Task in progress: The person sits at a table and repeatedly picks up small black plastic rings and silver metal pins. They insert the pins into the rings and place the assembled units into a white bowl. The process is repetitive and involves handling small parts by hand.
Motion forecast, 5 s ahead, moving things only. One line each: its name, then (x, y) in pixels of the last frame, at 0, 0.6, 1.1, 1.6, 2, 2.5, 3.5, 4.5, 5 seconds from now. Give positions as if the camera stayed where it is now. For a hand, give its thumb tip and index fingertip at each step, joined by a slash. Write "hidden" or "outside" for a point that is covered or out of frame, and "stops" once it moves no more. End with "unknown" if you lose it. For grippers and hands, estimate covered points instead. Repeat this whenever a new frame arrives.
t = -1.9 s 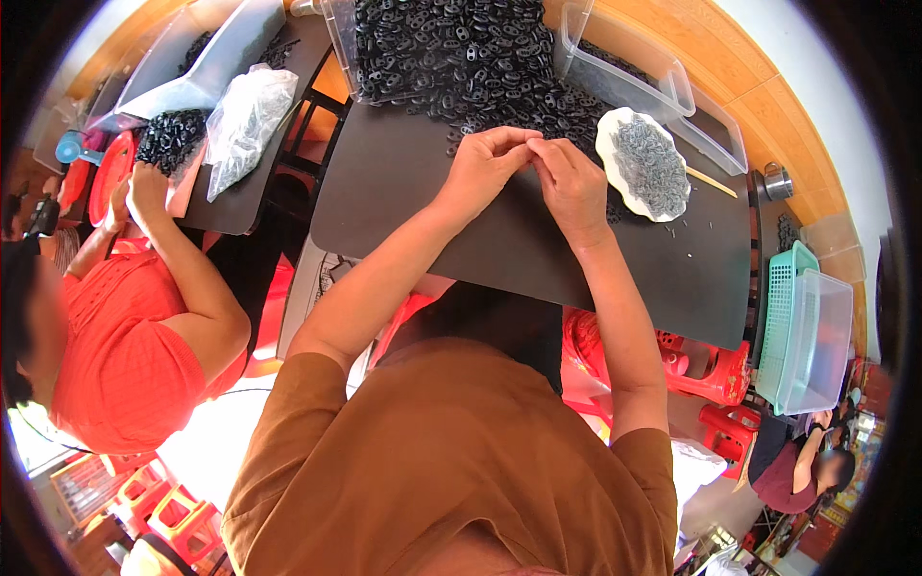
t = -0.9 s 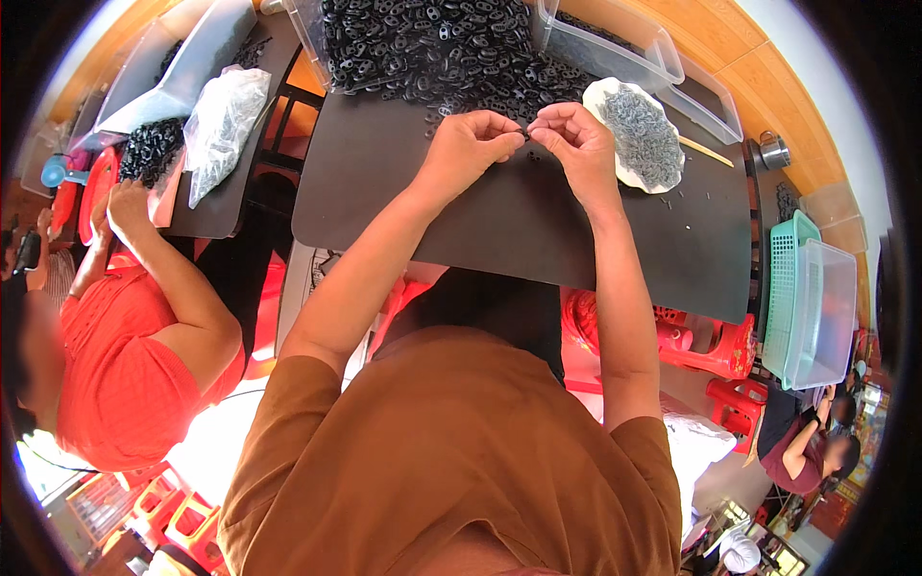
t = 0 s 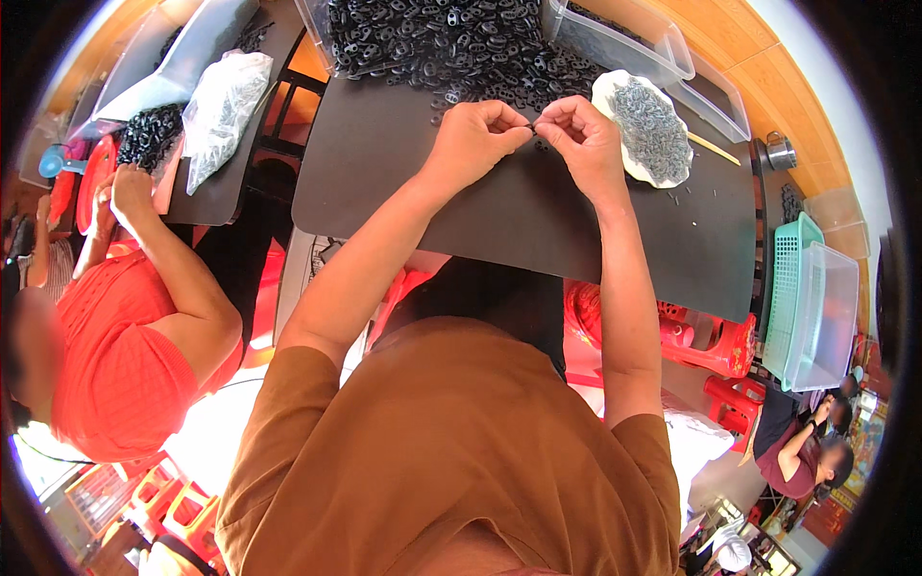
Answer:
black plastic ring: (530, 127) (538, 124) (534, 126) (520, 137) (509, 146) (530, 123) (517, 124) (519, 124) (515, 137)
black plastic ring: hidden hidden hidden hidden (429, 120) (501, 100) (511, 116) (515, 117) (512, 137)
left hand: (525, 135)/(519, 131) (524, 126)/(520, 123) (530, 129)/(524, 127) (439, 118)/(443, 106) (421, 126)/(427, 114) (490, 107)/(492, 87) (500, 114)/(505, 104) (506, 123)/(508, 112) (504, 138)/(507, 130)
right hand: (540, 125)/(544, 119) (553, 113)/(546, 105) (538, 120)/(538, 125) (518, 136)/(519, 134) (513, 146)/(513, 140) (535, 123)/(533, 116) (522, 129)/(518, 118) (520, 130)/(525, 118) (514, 146)/(522, 134)

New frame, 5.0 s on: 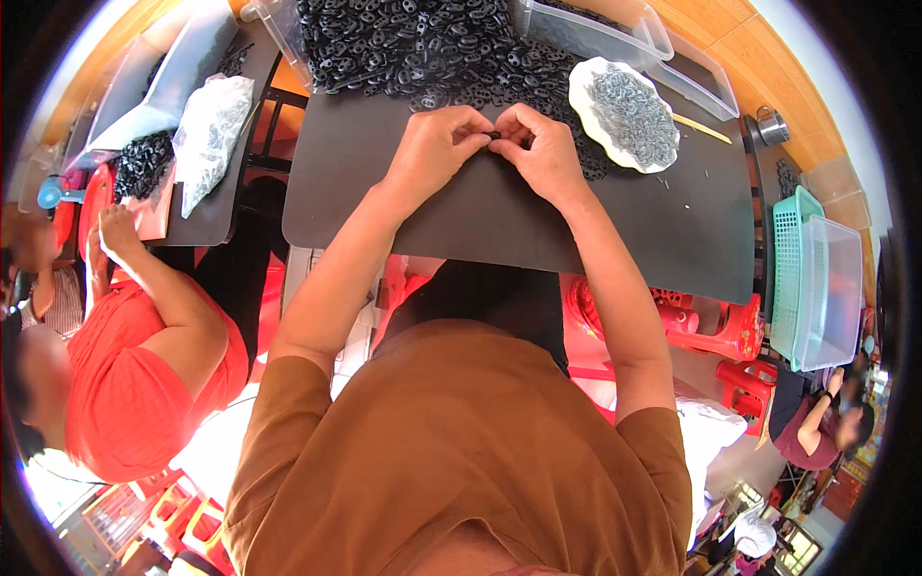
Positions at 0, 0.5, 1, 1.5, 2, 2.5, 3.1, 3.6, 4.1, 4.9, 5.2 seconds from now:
black plastic ring: (496, 135) (500, 141) (501, 141) (501, 140) (505, 147) (506, 150) (504, 153) (503, 153) hidden hidden hidden
black plastic ring: (493, 135) (497, 141) (498, 141) (498, 140) (502, 148) (503, 150) (502, 153) (501, 153) hidden hidden hidden
left hand: (484, 137)/(486, 129) (488, 142)/(491, 134) (487, 141)/(490, 133) (490, 141)/(494, 133) (494, 149)/(499, 142) (493, 152)/(496, 147) (493, 153)/(494, 148) (493, 154)/(495, 145) (491, 148)/(497, 141) (511, 157)/(521, 144) (534, 170)/(548, 153)
right hand: (495, 144)/(502, 132) (503, 149)/(507, 138) (505, 149)/(506, 136) (508, 145)/(510, 140) (512, 154)/(516, 149) (511, 156)/(515, 151) (510, 157)/(517, 153) (511, 158)/(515, 152) (615, 11)/outside (699, 168)/(702, 167) (700, 167)/(707, 168)

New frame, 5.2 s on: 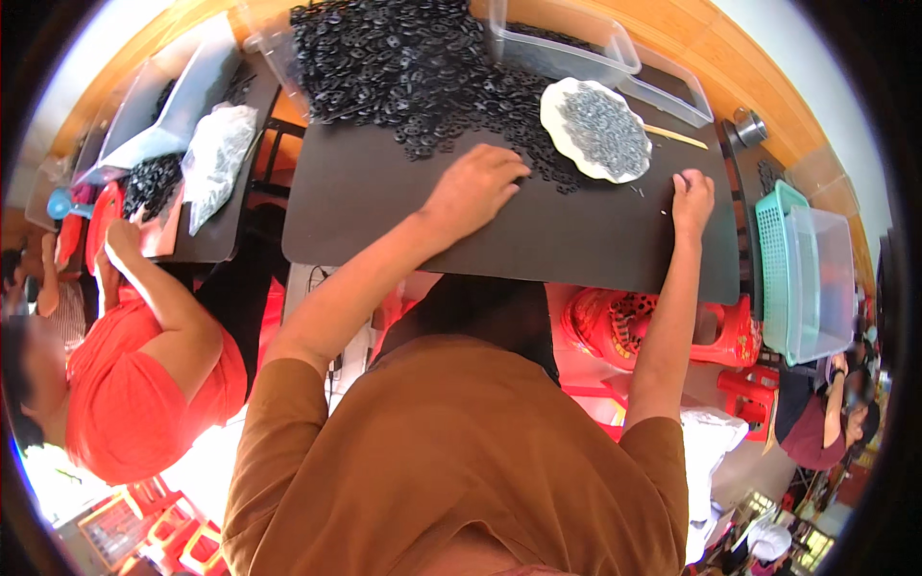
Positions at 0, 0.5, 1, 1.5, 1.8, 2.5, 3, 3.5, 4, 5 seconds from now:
left hand: (512, 188)/(524, 171) (510, 173)/(515, 163) (495, 160)/(496, 146) (497, 154)/(500, 149) (496, 151)/(497, 148) (498, 157)/(499, 154) (500, 159)/(499, 158) (499, 159)/(498, 160) (499, 161)/(498, 160) (490, 158)/(493, 150)
right hand: (678, 175)/(685, 175) (692, 181)/(695, 183) (521, 166)/(517, 152) (512, 152)/(511, 147) (507, 154)/(506, 149) (513, 154)/(514, 149) (515, 158)/(515, 155) (516, 157)/(516, 154) (514, 161)/(514, 158) (503, 162)/(507, 155)

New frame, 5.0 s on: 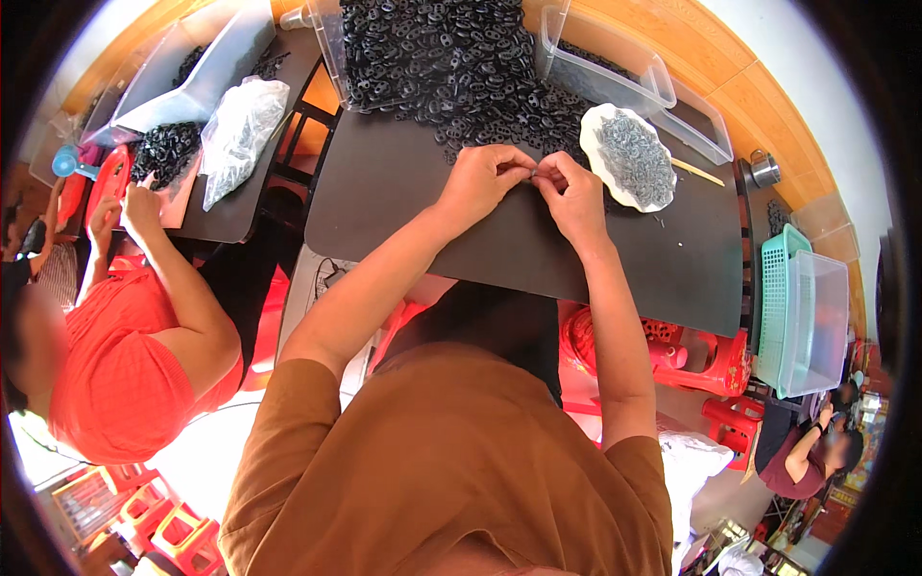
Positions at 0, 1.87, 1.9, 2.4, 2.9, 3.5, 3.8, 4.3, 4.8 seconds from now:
black plastic ring: (533, 174) hidden hidden (539, 174) (535, 178) (531, 183) (522, 189) (520, 187) (515, 184)
black plastic ring: hidden hidden hidden hidden hidden (429, 141) (486, 158) (509, 172) (494, 182)
left hand: (525, 172)/(529, 165) (518, 172)/(522, 158) (518, 172)/(521, 158) (532, 174)/(531, 165) (439, 139)/(441, 126) (422, 146)/(424, 134) (477, 163)/(483, 149) (503, 178)/(511, 162) (488, 185)/(494, 174)
right hand: (538, 178)/(542, 171) (531, 179)/(530, 173) (531, 179)/(529, 173) (535, 181)/(536, 165) (533, 185)/(532, 177) (528, 185)/(530, 179) (522, 191)/(523, 184) stops

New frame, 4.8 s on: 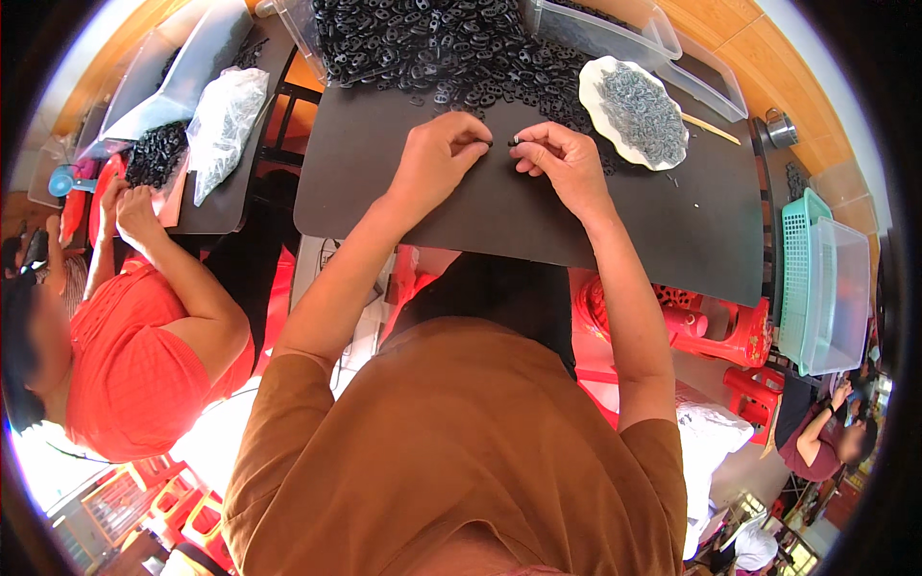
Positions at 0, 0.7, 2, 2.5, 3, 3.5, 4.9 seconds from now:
black plastic ring: (488, 144) (501, 127) (509, 143) (512, 147) (512, 143) (510, 148) (518, 137)
left hand: (483, 147)/(488, 135) (490, 126)/(493, 113) (499, 146)/(504, 136) (504, 150)/(510, 139) (502, 143)/(505, 132) (502, 146)/(508, 137) (503, 141)/(511, 126)

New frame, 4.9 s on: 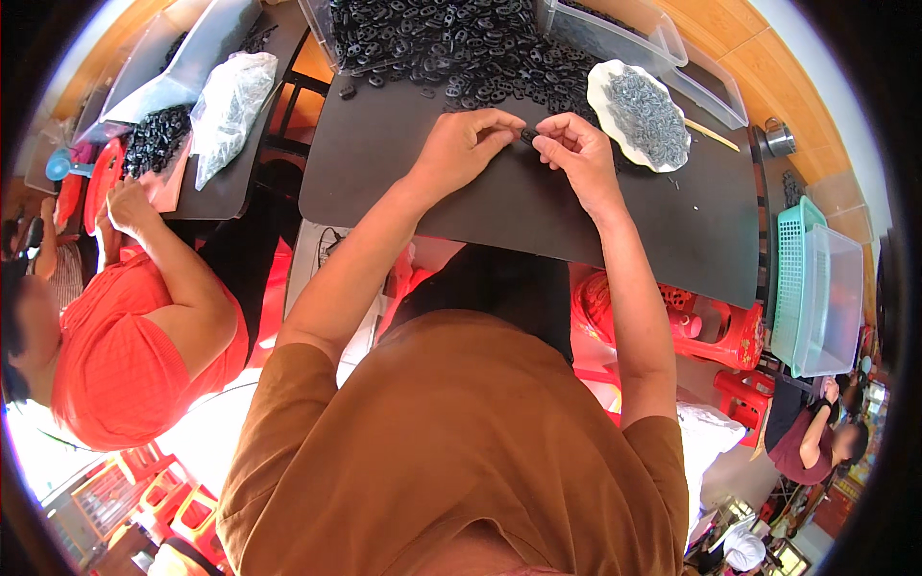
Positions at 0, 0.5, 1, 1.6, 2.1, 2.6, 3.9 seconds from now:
black plastic ring: hidden hidden hidden hidden hidden (429, 112) (532, 131)
left hand: (512, 137)/(519, 122) (500, 140)/(503, 112) (371, 111)/(357, 79) (425, 125)/(430, 91) (425, 123)/(432, 103) (428, 120)/(431, 104) (530, 122)/(526, 119)
right hand: (536, 141)/(539, 133) (546, 146)/(545, 137) (668, 27)/(674, 16) (707, 199)/(710, 191) (682, 185)/(684, 182) (693, 188)/(694, 185) (545, 122)/(544, 117)

